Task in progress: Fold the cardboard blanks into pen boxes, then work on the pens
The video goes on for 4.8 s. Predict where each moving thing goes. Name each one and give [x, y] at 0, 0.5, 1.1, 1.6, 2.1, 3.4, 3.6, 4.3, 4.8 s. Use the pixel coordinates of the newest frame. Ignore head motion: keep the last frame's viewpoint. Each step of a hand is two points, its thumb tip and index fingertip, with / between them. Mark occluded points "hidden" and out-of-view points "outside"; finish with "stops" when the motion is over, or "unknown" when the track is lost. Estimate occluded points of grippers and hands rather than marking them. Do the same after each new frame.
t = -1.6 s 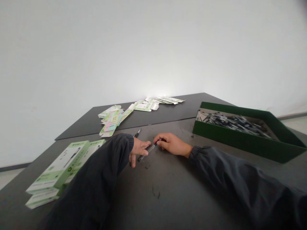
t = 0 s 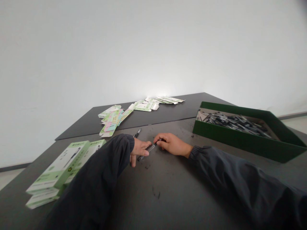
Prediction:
clear pen with black grip: [148, 151] [148, 150] [149, 150] [150, 149] [152, 143] stops
right hand: [160, 144]/[155, 144] [159, 144]/[155, 144] [161, 144]/[155, 143] [161, 144]/[155, 143] [161, 137]/[158, 135] [160, 136]/[159, 139] [160, 136]/[164, 145] [159, 139]/[159, 141] [158, 142]/[156, 141]

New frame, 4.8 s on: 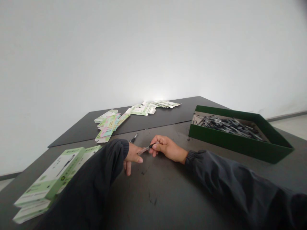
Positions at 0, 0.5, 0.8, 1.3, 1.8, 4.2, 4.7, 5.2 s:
right hand: [154, 147]/[152, 146] [155, 143]/[159, 152] [155, 143]/[157, 150] [155, 144]/[156, 150] [155, 143]/[157, 151] [206, 126]/[211, 127] unknown

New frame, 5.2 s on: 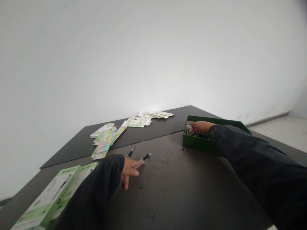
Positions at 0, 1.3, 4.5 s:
right hand: [196, 131]/[195, 131] [194, 132]/[196, 133] [204, 125]/[204, 126]

